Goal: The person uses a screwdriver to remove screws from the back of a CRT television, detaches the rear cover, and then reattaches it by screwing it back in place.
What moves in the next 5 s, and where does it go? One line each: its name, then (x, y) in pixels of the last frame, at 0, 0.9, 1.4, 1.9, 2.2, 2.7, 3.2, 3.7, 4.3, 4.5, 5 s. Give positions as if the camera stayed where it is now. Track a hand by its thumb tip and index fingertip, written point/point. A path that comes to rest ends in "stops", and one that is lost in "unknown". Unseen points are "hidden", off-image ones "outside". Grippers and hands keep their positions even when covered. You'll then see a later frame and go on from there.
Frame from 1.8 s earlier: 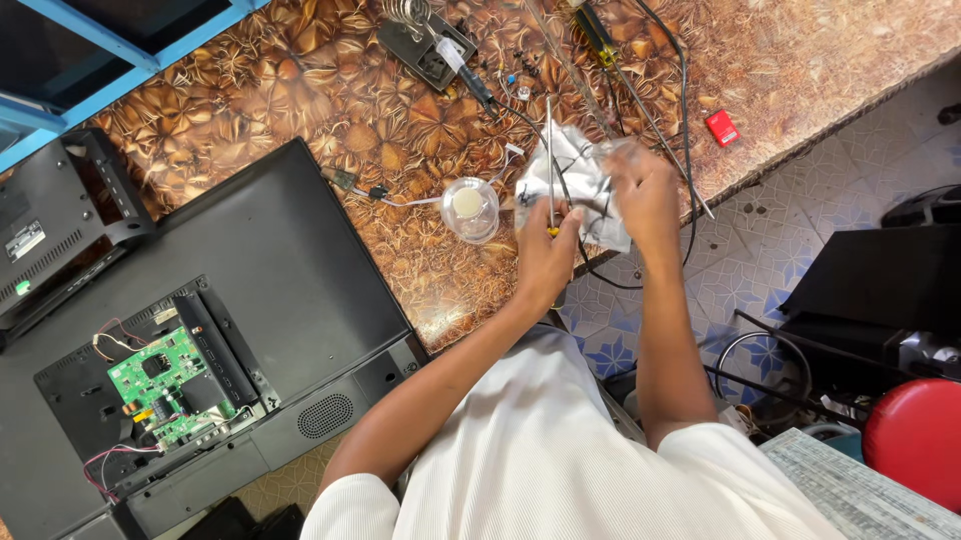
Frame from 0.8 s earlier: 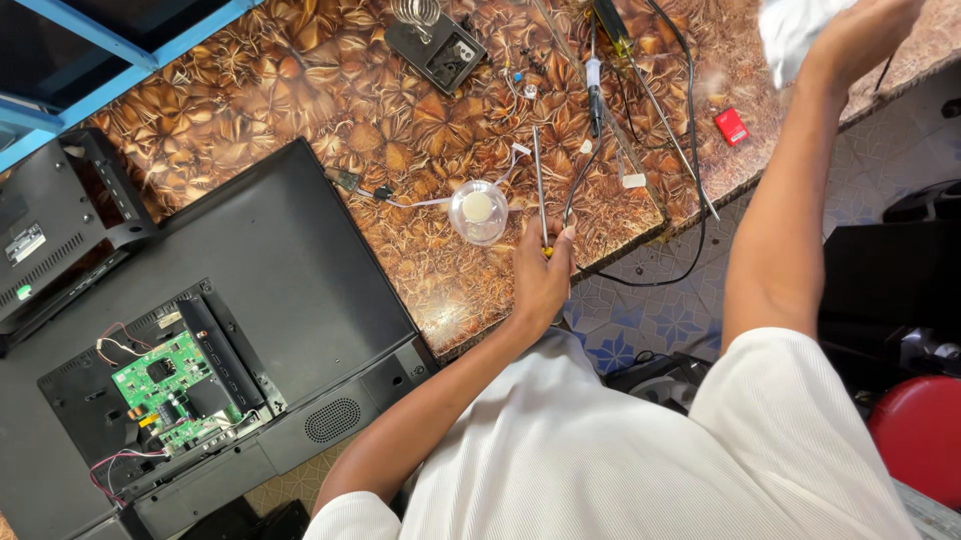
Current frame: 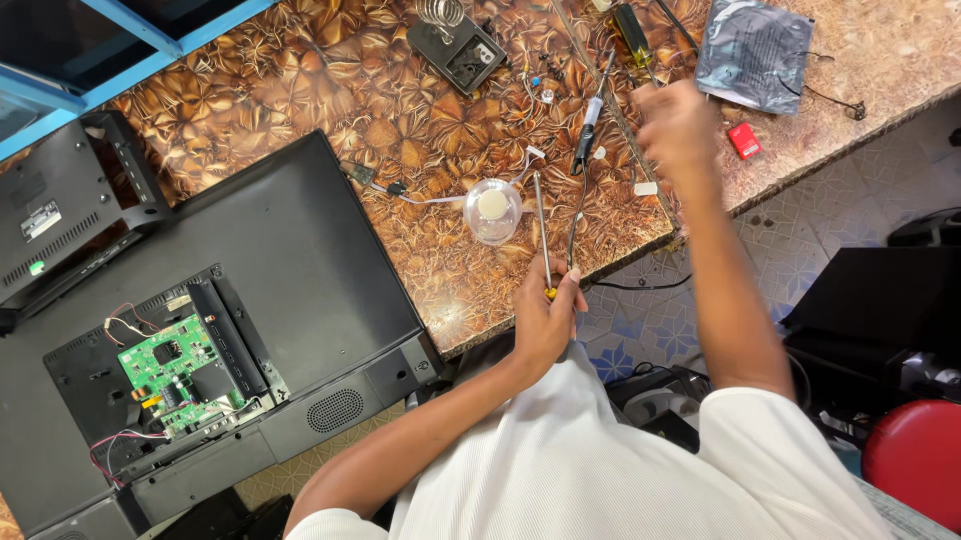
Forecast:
yellow and black screwdriver: (548, 274) (523, 268) (459, 270) (449, 201) (343, 168) (297, 69) (298, 61) (287, 111) (306, 317) (316, 331) (345, 342)
corded soldering iron: (592, 117) (489, 67) (457, 54) (456, 56) (456, 56) (456, 56) (445, 42) (449, 28) stops
clear plastic bottle: (493, 212) (493, 212) (493, 212) (481, 203) (403, 160) (349, 75) stops
ribbon cable with small circuit board: (438, 199) (438, 199) (438, 199) (438, 199) (438, 199) (438, 199) (438, 199) (438, 199) (438, 199) (438, 199) (571, 67)
left hand: (575, 270)/(570, 279) (554, 265)/(545, 272) (501, 257)/(489, 241) (490, 201)/(470, 175) (396, 145)/(369, 129) (333, 36)/(317, 48) (335, 33)/(295, 74) (321, 90)/(302, 67) (343, 301)/(345, 284) (351, 313)/(357, 297) (378, 329)/(384, 312)
right hand: (649, 125)/(649, 103) (523, 67)/(508, 54) (475, 33)/(488, 28) (550, 117)/(540, 135) (535, 215)/(528, 175) (440, 211)/(423, 197) (458, 100)/(445, 79) (513, 89)/(535, 76) (672, 104)/(674, 93) (540, 158)/(546, 130) (610, 85)/(610, 92)

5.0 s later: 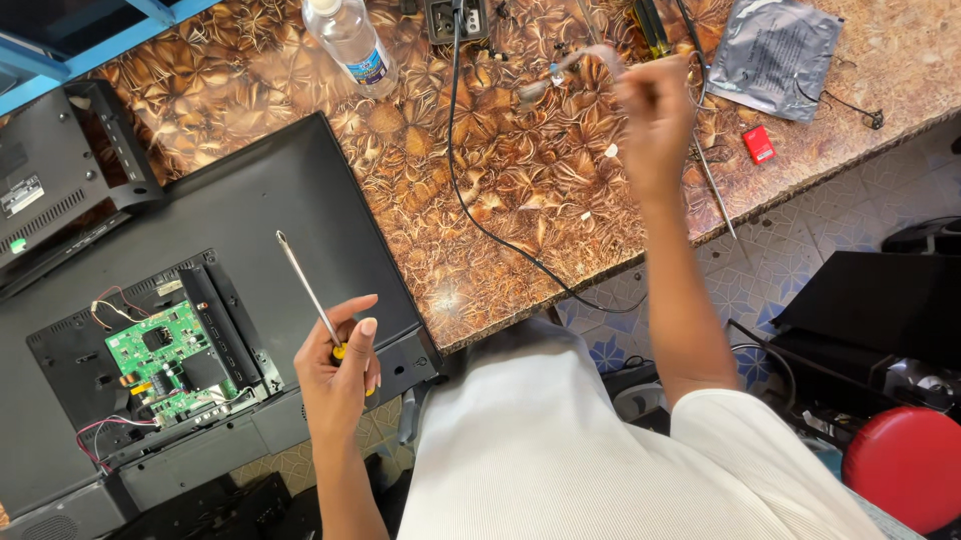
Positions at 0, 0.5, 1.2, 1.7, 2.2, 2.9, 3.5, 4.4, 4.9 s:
yellow and black screwdriver: (332, 334) (365, 329) (369, 343) (381, 341) (386, 340) (391, 348) stops
ribbon cable with small circuit board: (586, 56) (714, 61) (722, 81) stops
bunch of small black screws: hidden hidden hidden hidden (564, 66) (575, 58) (584, 51) hidden hidden
left hand: (367, 322)/(374, 304) (398, 319)/(406, 304) (399, 330)/(409, 316) (408, 329)/(420, 314) (415, 329)/(424, 314) (421, 337)/(432, 322) stops
right hand: (622, 75)/(621, 82) (714, 101)/(715, 98) (515, 81)/(521, 70) (593, 44)/(548, 33) (563, 82)/(559, 65) (562, 71)/(562, 71) (591, 32)/(601, 32) outside/(695, 15) (743, 12)/(744, 31)

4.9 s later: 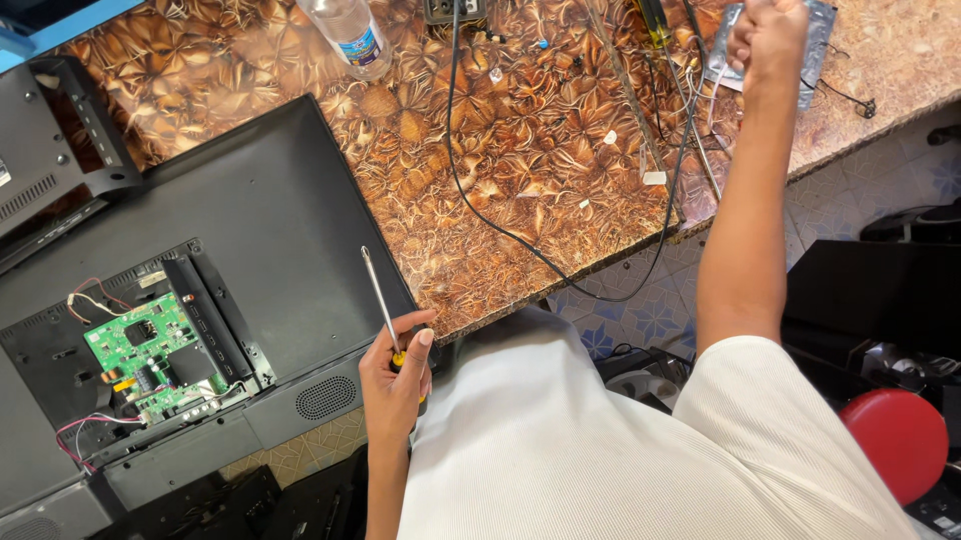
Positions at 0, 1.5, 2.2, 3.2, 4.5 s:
yellow and black screwdriver: (395, 343) (422, 338) (423, 342) (408, 346) (363, 397)
left hand: (423, 331)/(434, 317) (452, 329)/(460, 317) (453, 331)/(462, 320) (437, 331)/(446, 318) (395, 375)/(411, 366)
right hand: outside/(751, 15) (720, 130)/(719, 137) (730, 79)/(760, 72) unknown

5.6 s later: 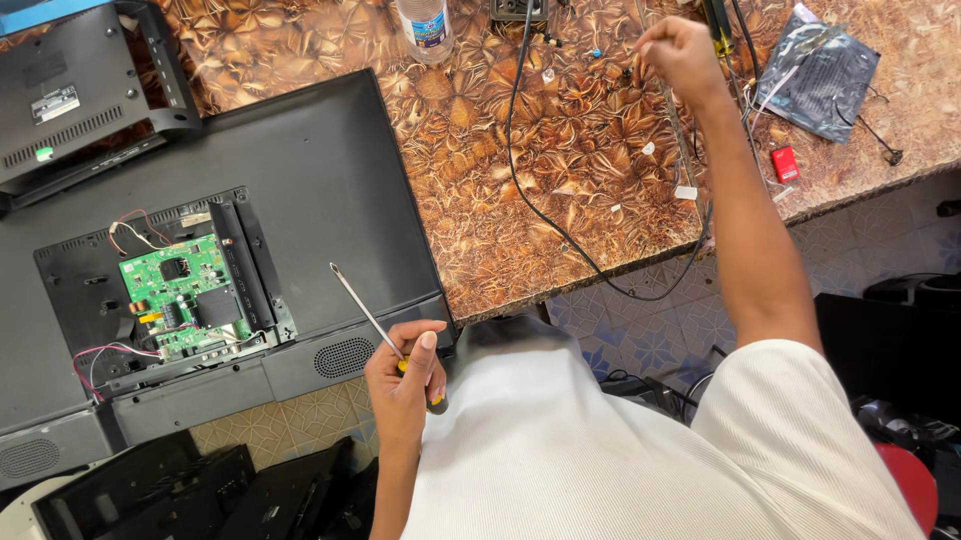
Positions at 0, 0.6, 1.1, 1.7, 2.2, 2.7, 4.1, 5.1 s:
yellow and black screwdriver: (395, 353) (395, 357) (399, 356) (400, 357) (400, 360) (394, 368) (81, 487) (442, 268)
bunch of small black screws: hidden (621, 73) (625, 74) (630, 74) (662, 60) hidden (274, 242) (274, 242)
left hand: (428, 335)/(444, 334) (427, 339)/(443, 337) (430, 339)/(446, 337) (433, 339)/(448, 338) (431, 343)/(448, 340) (425, 352)/(443, 348) (95, 478)/(146, 473) (285, 247)/(277, 246)
right hand: (647, 54)/(640, 53) (620, 80)/(621, 71) (623, 81)/(616, 75) (630, 88)/(619, 85) (664, 46)/(663, 44) (618, 72)/(631, 79) (314, 258)/(259, 254) (475, 368)/(507, 317)

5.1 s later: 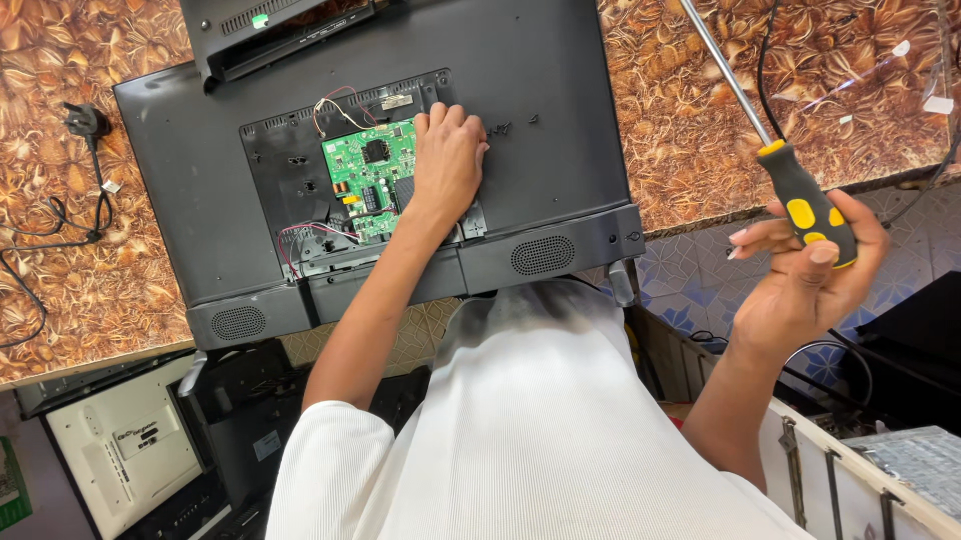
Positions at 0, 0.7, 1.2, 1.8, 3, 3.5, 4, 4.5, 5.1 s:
yellow and black screwdriver: (767, 141) (637, 176) (429, 348) (263, 430) (61, 397) (62, 393) (21, 420) stops
small black screw: hidden (460, 183) (285, 354) (129, 454) (40, 406) (47, 402) (5, 421) (11, 427) (9, 428)
left hand: (481, 144)/(477, 142) (459, 194)/(451, 173) (287, 367)/(283, 362) (128, 454)/(126, 451) (177, 369)/(155, 352) (182, 368)/(155, 349) (182, 366)/(160, 349) (187, 366)/(159, 350) (195, 363)/(162, 350)
right hand: (826, 246)/(831, 202) (751, 231)/(749, 192) (514, 362)/(522, 324) (282, 462)/(320, 407) (57, 394)/(54, 377) (65, 394)/(56, 377) (42, 440)/(13, 420) (35, 431)/(15, 411) (61, 430)/outside

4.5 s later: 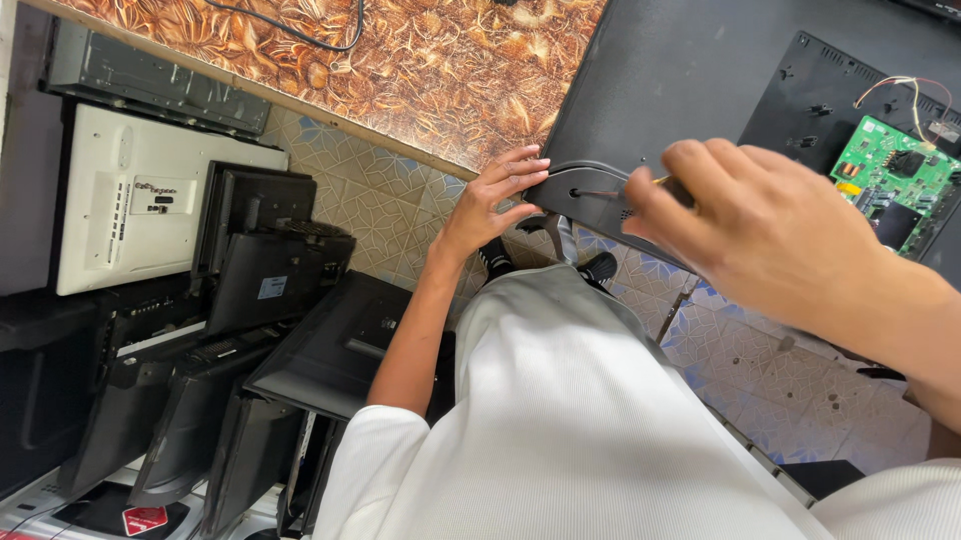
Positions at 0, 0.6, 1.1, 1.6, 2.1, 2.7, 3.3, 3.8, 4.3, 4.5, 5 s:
yellow and black screwdriver: (638, 192) (631, 201) (628, 190) (639, 193) (639, 173) hidden hidden hidden (638, 175) (768, 254) (913, 386)
small black screw: (575, 192) (573, 191) (573, 193) (574, 190) (576, 192) hidden hidden hidden hidden hidden (623, 205)
left hand: (542, 208)/(549, 176) (540, 208)/(547, 177) (539, 209)/(546, 177) (540, 208)/(548, 176) (541, 209)/(549, 175) (545, 205)/(553, 171) (541, 203)/(540, 178) (540, 201)/(540, 180) (544, 204)/(548, 177) (547, 208)/(561, 180) (606, 191)/(613, 162)
right hand: (633, 225)/(646, 187) (659, 243)/(600, 194) (637, 217)/(598, 194) (630, 235)/(631, 174) (678, 192)/(624, 186) (645, 201)/(608, 171) (630, 170)/(630, 153) (619, 194)/(597, 165) (631, 186)/(640, 163) (759, 235)/(772, 211) outside

